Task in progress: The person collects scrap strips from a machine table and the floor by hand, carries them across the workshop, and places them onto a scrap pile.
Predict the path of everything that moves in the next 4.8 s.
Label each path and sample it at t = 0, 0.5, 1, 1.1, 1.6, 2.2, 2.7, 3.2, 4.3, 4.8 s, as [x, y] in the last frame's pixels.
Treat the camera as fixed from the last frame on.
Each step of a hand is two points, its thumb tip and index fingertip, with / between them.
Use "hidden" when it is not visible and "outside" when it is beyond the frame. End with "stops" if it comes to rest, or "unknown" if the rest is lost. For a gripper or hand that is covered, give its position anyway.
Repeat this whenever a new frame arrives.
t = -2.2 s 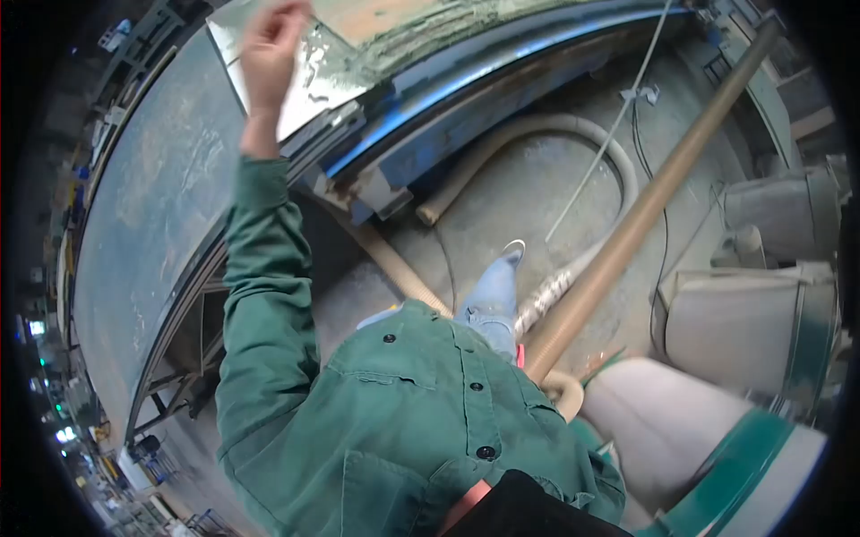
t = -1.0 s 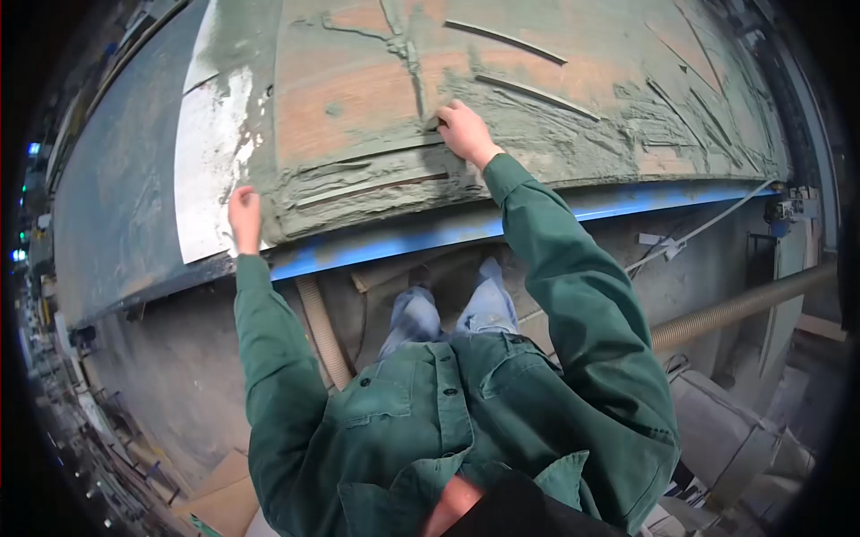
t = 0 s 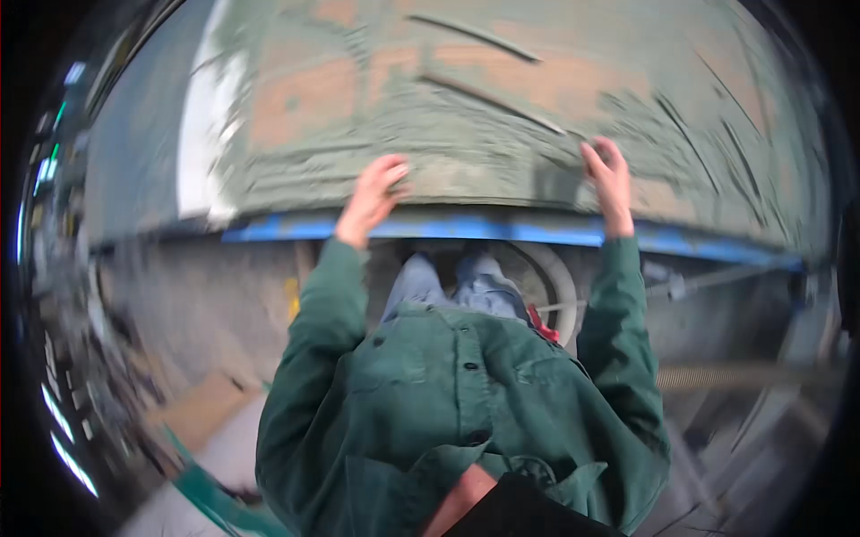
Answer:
small dusty offcut block: [593, 148] [357, 254] [257, 377] [206, 417] hidden hidden hidden hidden hidden hidden
small bunch of short strips: [688, 141] [688, 141] [688, 141] [688, 141] [688, 141] [688, 141] [688, 141] [688, 141] [445, 87] [444, 47]
pair of dusty brown strips: hidden hidden hidden hidden hidden [747, 181] [747, 181] [747, 181] [733, 154] [748, 176]
left hand: [399, 168]/[402, 159] [339, 234]/[359, 225] [249, 382]/[247, 377] [204, 432]/[197, 416] [225, 387]/[224, 381] [446, 297]/[448, 289] [650, 199]/[653, 190] [668, 155]/[683, 147] [480, 92]/[456, 109] [469, 44]/[460, 56]
right hand: [583, 147]/[587, 145] [362, 273]/[343, 244] [299, 329]/[287, 315] [301, 333]/[288, 320] [308, 319]/[301, 302] [509, 369]/[521, 357] [569, 437]/[572, 434] [646, 393]/[650, 388] [744, 187]/[749, 175] [750, 203]/[752, 190]

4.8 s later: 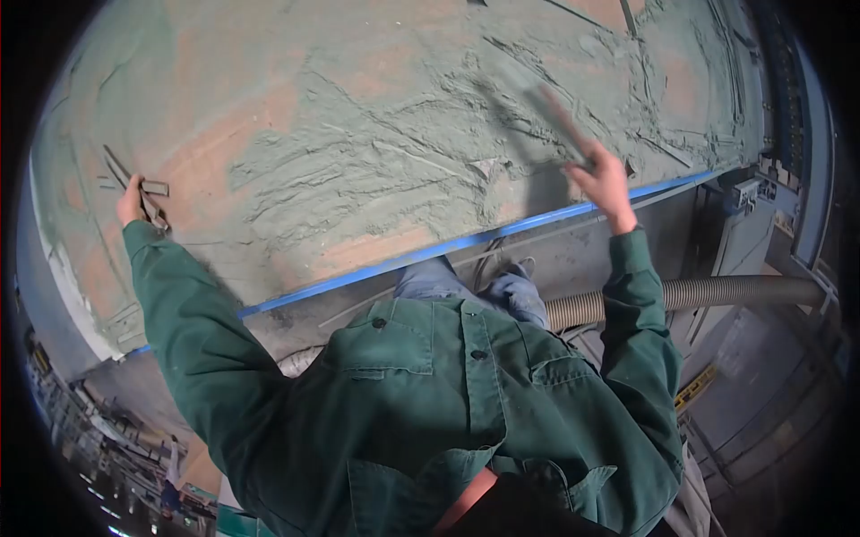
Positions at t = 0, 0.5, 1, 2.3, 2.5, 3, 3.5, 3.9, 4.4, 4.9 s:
handful of small offcut chips: hidden hidden [640, 169] [716, 140] [708, 140] [693, 116] [697, 116] [697, 116] [714, 115] [716, 134]
small bunch of short strips: [132, 185] [225, 169] [236, 185] stops
pair of dusty brown strips: [564, 124] [335, 125] stops
left hand: [140, 173]/[143, 187] [259, 196]/[218, 187] [510, 172]/[507, 153] [690, 125]/[683, 122] [702, 118]/[706, 126] [691, 92]/[693, 104] [695, 93]/[696, 104] [695, 94]/[695, 103] [710, 96]/[715, 97] [712, 112]/[719, 118]
right hand: [570, 170]/[580, 143] [470, 3]/outside [633, 174]/[641, 162] [717, 144]/[716, 140] [717, 152]/[721, 140] [723, 45]/[729, 35] [722, 37]/[722, 33] [717, 32]/[717, 27] [734, 92]/[733, 80] [731, 100]/[733, 99]

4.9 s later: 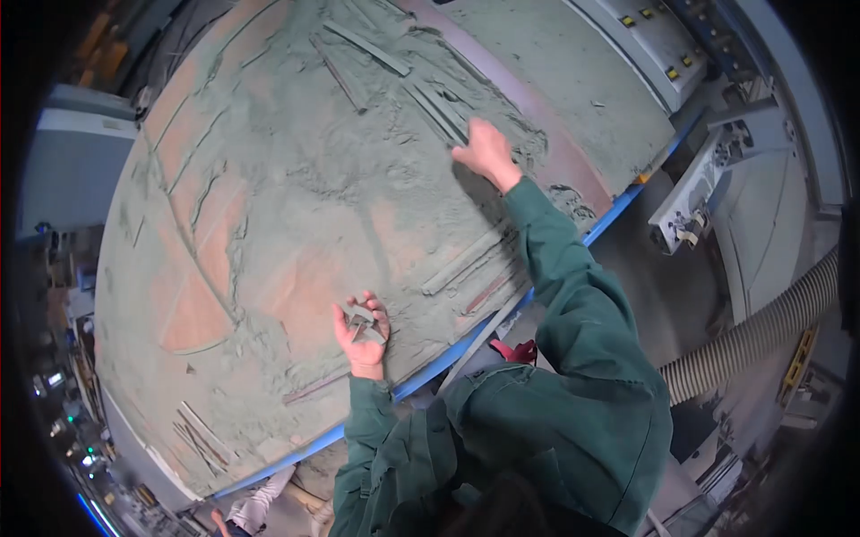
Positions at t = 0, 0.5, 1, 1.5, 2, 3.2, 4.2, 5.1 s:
long thin flexible strip: [490, 329] [490, 329] [490, 329] [490, 329] [490, 329] [490, 329] [442, 414] [480, 353]
bundle of dusty scrap strips: [450, 124] [357, 53] [345, 214] [452, 276] [396, 367] [426, 398] [429, 471] [365, 461]
handful of small offcut chips: [364, 325] [359, 355] [365, 354] [393, 390] [397, 433] [408, 515] [424, 502] [478, 476]
left hand: [334, 306]/[348, 303] [327, 343]/[341, 338] [338, 347]/[344, 334] [381, 368]/[386, 360] [379, 420]/[385, 417] [396, 515]/[399, 514] [422, 502]/[415, 492] [468, 477]/[465, 466]
right hand: [459, 150]/[475, 133] [366, 70]/[373, 62] [333, 237]/[325, 233] [492, 310]/[487, 286] [434, 374]/[426, 361] [451, 404]/[442, 395] [461, 488]/[451, 481] [399, 481]/[401, 473]

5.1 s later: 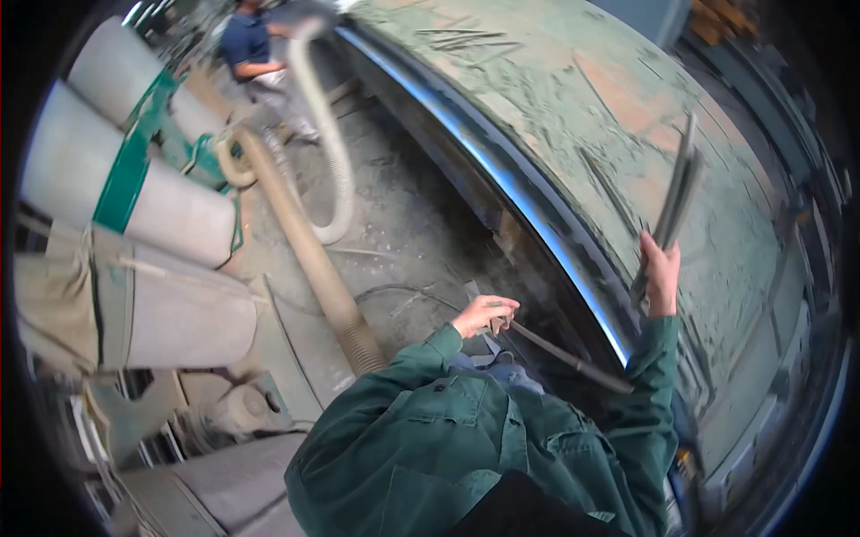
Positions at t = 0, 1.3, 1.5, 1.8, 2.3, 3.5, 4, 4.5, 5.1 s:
long thin flexible strip: [537, 341] [467, 291] [467, 291] [479, 301] [454, 266] [623, 271] [632, 293] hidden hidden
bundle of dusty scrap strips: [669, 215] [437, 352] [426, 347] [417, 344] [423, 320] [508, 289] [594, 338] [649, 337] [618, 289]
handful of small offcut chips: [499, 322] [428, 364] hidden hidden hidden [487, 291] [569, 347] [610, 355] [449, 338]
left hand: [509, 309]/[516, 307] [434, 351]/[440, 351] [426, 347]/[429, 346] [421, 344]/[424, 347] [424, 321]/[428, 313] [505, 284]/[511, 283] [593, 344]/[595, 342] [628, 348]/[633, 346] [446, 317]/[450, 321]
right hand: [641, 234]/[648, 238] [442, 372]/[450, 359] [458, 325]/[462, 331] [487, 322]/[495, 313] [505, 319]/[510, 315] [635, 372]/[638, 372] [603, 353]/[599, 343] [634, 362]/[644, 347] [614, 299]/[624, 284]

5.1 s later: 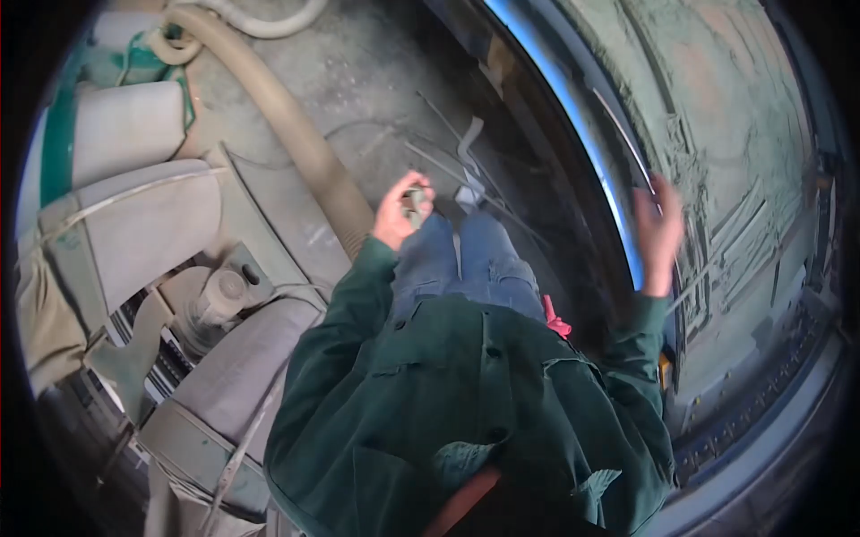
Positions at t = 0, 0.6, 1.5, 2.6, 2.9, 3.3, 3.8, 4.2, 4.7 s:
handful of small offcut chips: [415, 204] [419, 215] [428, 195] [451, 200] [473, 204] [451, 206] [455, 205] hidden hidden
white edge banding ribbon: [469, 164] [469, 164] [469, 164] [469, 164] [469, 164] [469, 164] [462, 176] [461, 182] [467, 138]
bunch of long thin scrap strips: [450, 172] [450, 172] [450, 172] [496, 204] [503, 197] [543, 212] [528, 210] [491, 144] [487, 97]
left hand: [411, 176]/[416, 181] [413, 202]/[419, 205] [424, 187]/[427, 193] [456, 189]/[447, 189] [476, 195]/[476, 199] [456, 195]/[446, 197] [459, 195]/[458, 199] [472, 209]/[465, 203] [486, 167]/[478, 163]
right hand: [640, 192]/[657, 177] [488, 198]/[491, 198] [465, 158]/[472, 152] [496, 226]/[500, 222] [502, 208]/[503, 205] [537, 225]/[546, 220] [526, 215]/[533, 214] [478, 152]/[484, 153] [458, 109]/[463, 107]

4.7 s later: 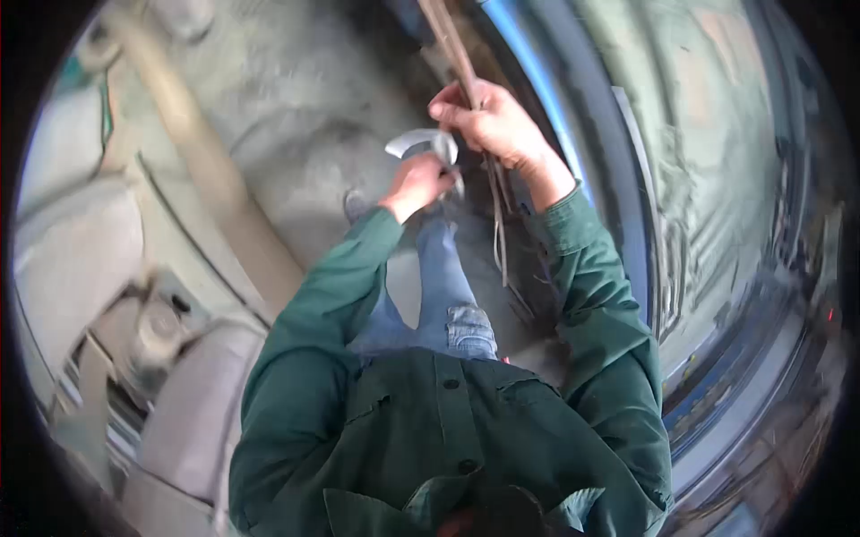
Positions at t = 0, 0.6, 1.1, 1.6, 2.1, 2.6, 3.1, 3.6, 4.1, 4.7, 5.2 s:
handful of small offcut chips: hidden hidden [527, 211] [475, 243] [275, 265] [163, 60] hidden hidden hidden hidden hidden
white edge banding ribbon: [427, 142] [510, 277] [732, 328] [717, 238] [717, 238] [717, 238] hidden hidden hidden hidden hidden
bunch of long thin scrap strips: [470, 94] [655, 143] [768, 316] [712, 271] [712, 271] [712, 271] hidden hidden hidden hidden hidden
left hand: [451, 178]/[439, 171] [675, 222]/[657, 203] [567, 157]/[560, 161] [483, 179]/[490, 187] [240, 221]/[258, 222] [173, 41]/[159, 45] [70, 101]/[66, 107] unknown
right hand: [434, 112]/[438, 107] [593, 249]/[597, 227] [783, 283]/[773, 292] [622, 131]/[623, 111] [541, 48]/[540, 47] [195, 9]/[152, 50] [111, 82]/[101, 106] [75, 106]/[68, 125] unknown

